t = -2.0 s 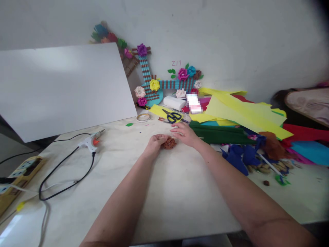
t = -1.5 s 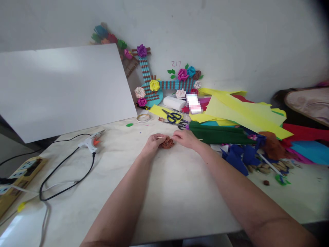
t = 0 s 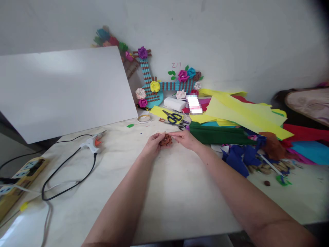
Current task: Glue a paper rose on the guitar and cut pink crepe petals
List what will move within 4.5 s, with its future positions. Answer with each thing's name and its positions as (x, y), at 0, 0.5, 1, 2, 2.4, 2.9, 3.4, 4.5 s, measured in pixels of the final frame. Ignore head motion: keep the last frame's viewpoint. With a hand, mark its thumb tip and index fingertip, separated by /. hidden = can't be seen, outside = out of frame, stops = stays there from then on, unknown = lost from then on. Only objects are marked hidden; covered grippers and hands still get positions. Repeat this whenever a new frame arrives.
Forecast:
brown paper rose: (166, 141) (165, 141) (164, 141) (164, 142) (164, 142) (164, 141) (163, 141) (158, 138)
left hand: (166, 133)/(167, 136) (166, 138)/(165, 136) (164, 139)/(163, 137) (165, 133)/(163, 136) (165, 135)/(163, 137) (166, 134)/(163, 137) (165, 133)/(164, 137) (157, 130)/(158, 134)
right hand: (173, 137)/(166, 134) (172, 137)/(166, 135) (171, 137)/(164, 136) (173, 138)/(165, 136) (170, 137)/(166, 134) (171, 137)/(166, 137) (170, 137)/(167, 135) (174, 134)/(175, 135)

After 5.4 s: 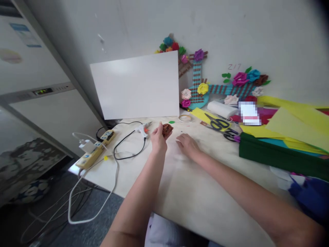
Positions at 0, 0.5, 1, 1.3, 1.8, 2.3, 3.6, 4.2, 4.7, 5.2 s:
brown paper rose: (167, 129) (141, 134) (149, 126) (178, 124) (190, 125) (192, 130) (193, 129) (190, 127) stops
white hot glue gun: (143, 129) (153, 121) (163, 114) (193, 119) (220, 109) (220, 124) (216, 124) (212, 126) stops
thin wooden stick: (244, 157) (247, 163) stops
left hand: (162, 122)/(165, 126) (134, 128)/(140, 131) (142, 121)/(149, 122) (172, 116)/(176, 119) (185, 118)/(188, 122) (190, 125)/(193, 126) (196, 128)/(194, 125) (195, 128)/(192, 125) (195, 129)/(191, 125) (195, 128)/(189, 122)

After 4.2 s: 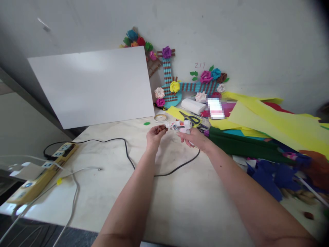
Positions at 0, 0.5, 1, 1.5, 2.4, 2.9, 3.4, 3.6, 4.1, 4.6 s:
brown paper rose: (161, 129) (161, 129) (161, 129) (162, 129) (129, 118) (131, 122) (145, 124) (148, 124) (165, 130) (176, 140)
white hot glue gun: (181, 126) (180, 127) (180, 127) (187, 122) (147, 128) (137, 130) (127, 131) stops
left hand: (167, 129)/(164, 126) (167, 130)/(164, 126) (166, 129)/(161, 124) (166, 129)/(160, 124) (129, 117)/(125, 118) (130, 120)/(126, 122) (145, 122)/(138, 122) (147, 122)/(142, 122) (168, 128)/(164, 130) (174, 128)/(168, 126)
right hand: (177, 134)/(182, 139) (176, 135)/(180, 137) (176, 135)/(181, 138) (182, 130)/(182, 134) (152, 135)/(149, 128) unknown

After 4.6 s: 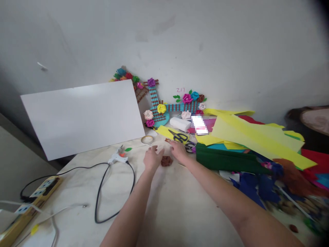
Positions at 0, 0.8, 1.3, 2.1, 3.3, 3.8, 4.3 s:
blue paper guitar with purple rose on its head: (156, 108) (156, 108) (156, 109) hidden (156, 135) (153, 139) (153, 139)
left hand: (163, 149)/(157, 147) (156, 108)/(152, 107) (156, 110)/(153, 109) unknown
right hand: (172, 147)/(168, 143) (157, 126)/(156, 121) (161, 116)/(163, 114) (167, 117)/(167, 116) (175, 141)/(173, 139) (169, 146)/(171, 152) (168, 146)/(169, 152)

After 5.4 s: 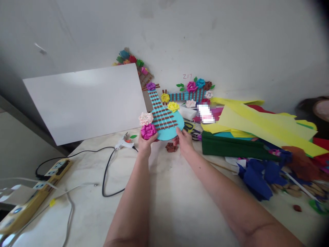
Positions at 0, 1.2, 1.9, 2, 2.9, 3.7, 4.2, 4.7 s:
brown paper rose: (172, 146) (171, 147) (164, 138) (164, 139) (183, 123) (185, 125) (185, 128) (183, 133)
blue paper guitar with purple rose on its head: (162, 117) (154, 117) (164, 117) (164, 118) (167, 121) (168, 121) (167, 122) (166, 126)
left hand: (157, 135)/(150, 127) (152, 135)/(149, 133) (159, 138)/(157, 135) (159, 138)/(158, 135) (160, 139)/(157, 135) (160, 139)/(157, 135) (159, 138)/(157, 135) (156, 140)/(154, 138)
right hand: (176, 127)/(175, 132) (172, 150)/(174, 146) (166, 141)/(167, 137) (165, 142)/(166, 138) (183, 125)/(184, 123) (186, 124)/(186, 121) (185, 123)/(186, 125) (182, 128)/(184, 131)

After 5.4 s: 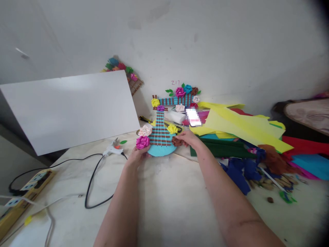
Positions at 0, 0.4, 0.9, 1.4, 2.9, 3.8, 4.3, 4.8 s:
brown paper rose: (178, 141) (182, 141) (185, 142) (174, 141) (147, 170) stops
white hot glue gun: (113, 149) (113, 149) (113, 149) (113, 149) (121, 133) (166, 122) (178, 120) (182, 123)
blue paper guitar with purple rose on its head: (161, 134) (165, 135) stops
left hand: (151, 147)/(149, 145) (155, 145)/(153, 144) (159, 145)/(157, 145) (151, 141)/(142, 143) (124, 137)/(111, 135) (163, 134)/(161, 125) (140, 136)/(137, 134) (139, 141)/(139, 142)
right hand: (175, 137)/(179, 139) (177, 138)/(183, 139) (182, 138)/(185, 139) (174, 135)/(175, 136) (149, 149)/(150, 153) (159, 129)/(164, 121) (171, 127)/(173, 124) (177, 130)/(178, 128)

